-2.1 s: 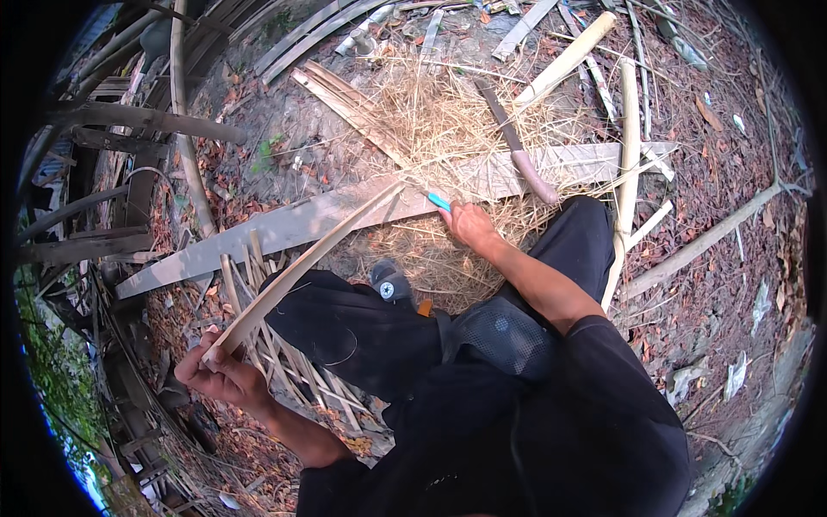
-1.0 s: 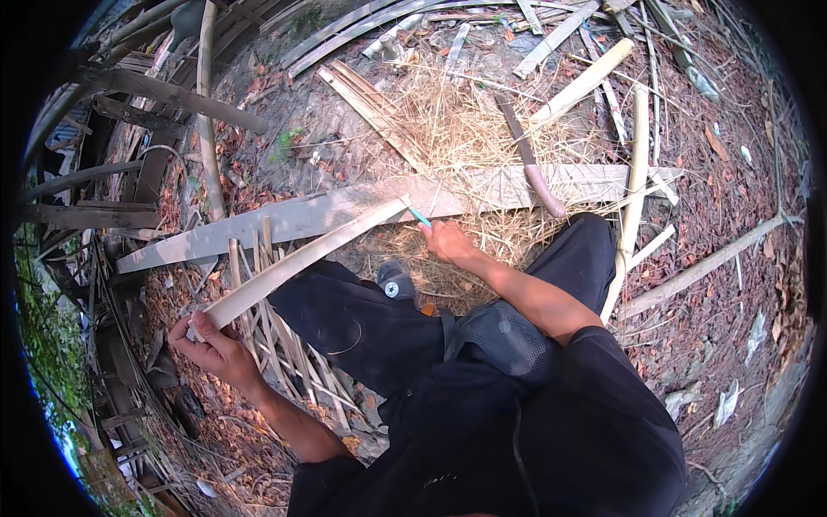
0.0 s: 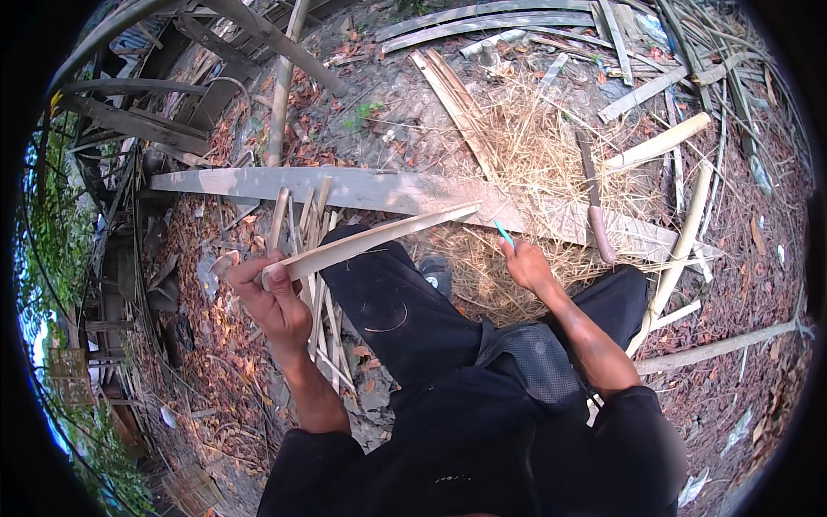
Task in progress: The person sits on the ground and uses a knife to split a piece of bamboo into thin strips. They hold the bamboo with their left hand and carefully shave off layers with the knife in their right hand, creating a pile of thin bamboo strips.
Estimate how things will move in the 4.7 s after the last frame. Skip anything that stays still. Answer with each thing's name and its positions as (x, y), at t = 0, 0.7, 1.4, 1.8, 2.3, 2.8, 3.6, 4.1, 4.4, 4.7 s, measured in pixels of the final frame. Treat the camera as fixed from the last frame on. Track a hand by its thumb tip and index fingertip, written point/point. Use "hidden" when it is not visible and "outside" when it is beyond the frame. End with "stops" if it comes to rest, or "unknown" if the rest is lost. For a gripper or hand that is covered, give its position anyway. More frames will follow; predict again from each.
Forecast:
long flat bamboo strip: (372, 238) (407, 232) (412, 232) (422, 232) (431, 228) (429, 234) (436, 228) (435, 231) (424, 229) (434, 228)
blue-handled knife: (500, 229) (407, 250) (392, 273) (393, 271) (399, 261) (384, 278) (413, 248) (424, 238) (536, 257) (426, 228)
left hand: (273, 266)/(265, 263) (325, 250)/(306, 249) (344, 255)/(320, 251) (334, 246)/(324, 253) (336, 234)/(325, 242) (332, 245)/(327, 248) (344, 231)/(343, 239) (341, 243)/(336, 249) (325, 244)/(319, 249) (333, 233)/(327, 243)
right hand: (502, 239)/(516, 252) (438, 292)/(456, 293) (428, 333)/(455, 330) (426, 334)/(452, 326) (427, 324)/(456, 322) (424, 351)/(458, 351) (445, 317)/(471, 322) (443, 289)/(464, 298) (541, 276)/(549, 284) (461, 273)/(479, 287)

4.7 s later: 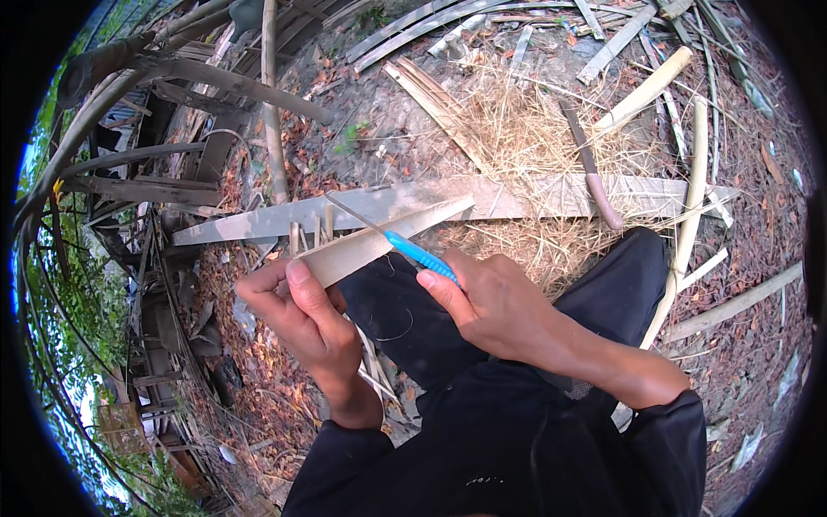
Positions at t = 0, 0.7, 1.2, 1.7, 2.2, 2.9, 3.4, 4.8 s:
blue-handled knife: (393, 238) (426, 235) (444, 233) (461, 221) (455, 218) (496, 245) (446, 225) (480, 215)
left hand: (291, 264)/(291, 272) (285, 260)/(284, 268) (291, 267)/(282, 267) (270, 258)/(264, 263) (286, 261)/(280, 256) (271, 270)/(261, 263) (260, 269)/(266, 271) (259, 288)/(255, 280)
right hand: (432, 274)/(461, 283) (448, 264)/(472, 272) (467, 259)/(492, 274) (489, 264)/(509, 268) (467, 244)/(485, 255) (501, 248)/(516, 261) (459, 243)/(472, 249) (486, 223)/(498, 236)

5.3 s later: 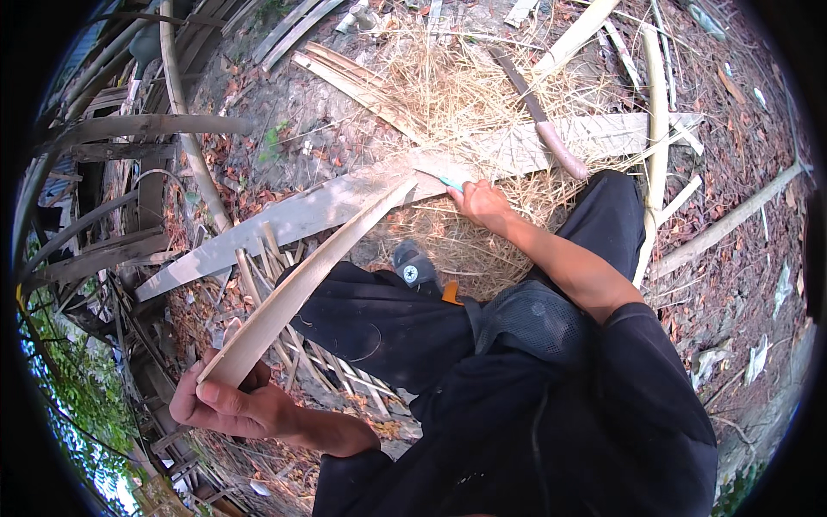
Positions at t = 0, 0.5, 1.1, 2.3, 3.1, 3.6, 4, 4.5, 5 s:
long flat bamboo strip: (308, 275) (249, 265) (290, 246) (318, 252) (321, 260) (333, 259) (314, 237) (311, 251) (252, 264)
blue-handled knife: (443, 180) (440, 146) (297, 264) (295, 309) (274, 315) (342, 277) (457, 212) (416, 223) (422, 191)
left hand: (189, 383)/(189, 366) (154, 312)/(170, 290) (174, 272)/(197, 255) (231, 289)/(209, 292) (227, 297)/(200, 298) (224, 302)/(205, 306) (202, 294)/(183, 292) (220, 324)/(202, 327) (170, 301)/(161, 298)
right hand: (450, 200)/(473, 198) (451, 168)/(466, 176) (360, 330)/(377, 311) (349, 388)/(400, 361) (359, 388)/(394, 359) (389, 324)/(436, 322) (467, 228)/(486, 239) (429, 256)/(448, 254) (447, 240)/(466, 244)

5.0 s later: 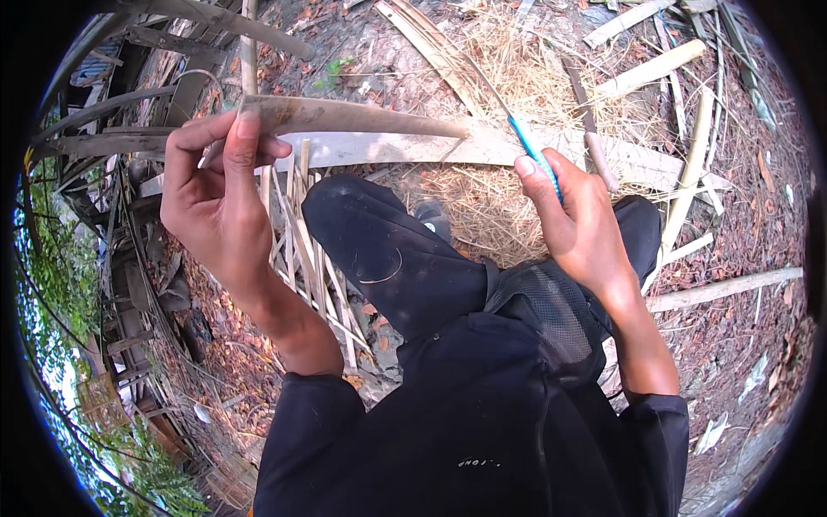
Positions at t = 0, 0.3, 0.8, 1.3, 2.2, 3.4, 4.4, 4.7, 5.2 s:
long flat bamboo strip: (355, 118) (308, 140) (265, 180) (354, 71) (410, 65) (416, 60) (419, 59) (421, 57) (407, 55)
blue-handled knife: (514, 124) (528, 121) (451, 102) (434, 134) (457, 126) (447, 123) (456, 131) (450, 135) (477, 144)
left hand: (249, 121)/(239, 116) (259, 139)/(252, 129) (239, 177)/(228, 166) (296, 99)/(273, 95) (294, 84)/(285, 70) (302, 69)/(288, 57) (304, 63)/(291, 51) (308, 57)/(296, 43) (278, 45)/(271, 42)
right hand: (526, 165)/(531, 183) (527, 168)/(531, 187) (454, 145)/(447, 167) (440, 160)/(457, 168) (472, 151)/(486, 176) (463, 147)/(479, 166) (464, 157)/(478, 173) (453, 145)/(464, 175) (470, 166)/(483, 161)

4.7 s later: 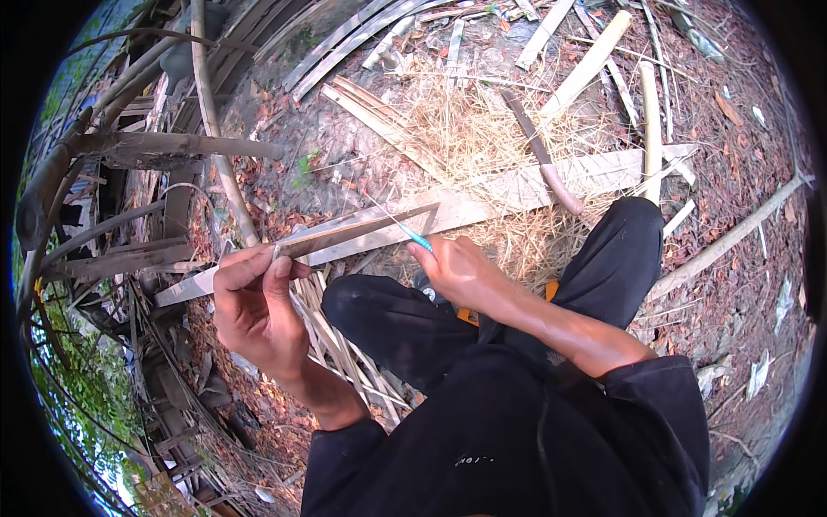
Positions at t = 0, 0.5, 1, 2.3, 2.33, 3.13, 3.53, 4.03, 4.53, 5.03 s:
long flat bamboo strip: (355, 230) (347, 223) (324, 242) (359, 249) (357, 249) (334, 238) (333, 245) (328, 243) (338, 237) (329, 254)
blue-handled knife: (412, 235) (446, 213) (458, 220) (393, 255) (411, 252) (420, 221) (425, 218) (431, 236) (455, 216) (458, 220)
left hand: (279, 260)/(266, 256) (254, 252)/(247, 249) (226, 285)/(221, 277) (279, 281)/(276, 262) (279, 284)/(276, 265) (246, 265)/(241, 247) (246, 270)/(241, 253) (231, 284)/(228, 268) (238, 274)/(242, 260) (226, 302)/(223, 286)
right hand: (415, 247)/(435, 262) (445, 236)/(456, 225) (460, 226)/(473, 233) (404, 279)/(421, 276) (417, 272)/(432, 271) (423, 233)/(435, 232) (442, 231)/(454, 235) (437, 240)/(453, 243) (458, 226)/(469, 225) (459, 230)/(472, 231)

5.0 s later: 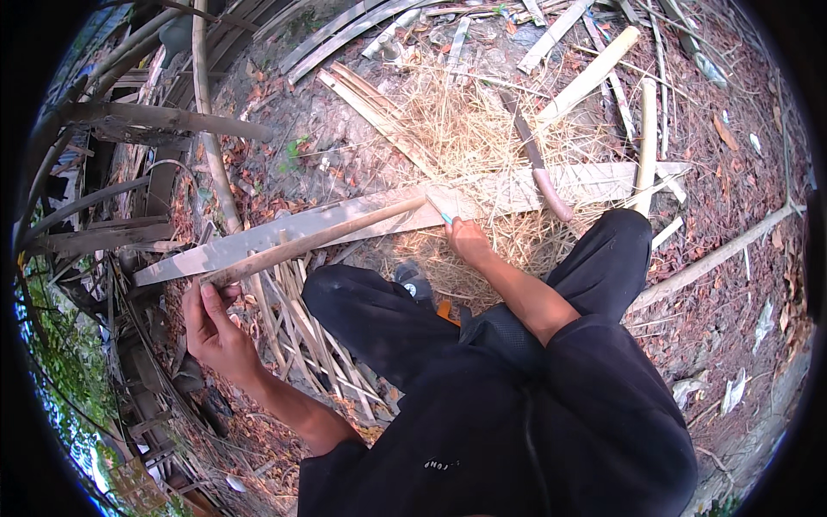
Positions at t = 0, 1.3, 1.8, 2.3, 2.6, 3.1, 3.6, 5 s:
long flat bamboo strip: (314, 240) (344, 267) (339, 266) (333, 259) (334, 255) (332, 251) (335, 253) (350, 245)
left hand: (205, 284)/(203, 267) (258, 323)/(259, 313) (258, 331)/(252, 315) (235, 319)/(237, 315) (232, 315)/(235, 312) (222, 301)/(224, 295) (231, 299)/(231, 292) (240, 288)/(246, 282)

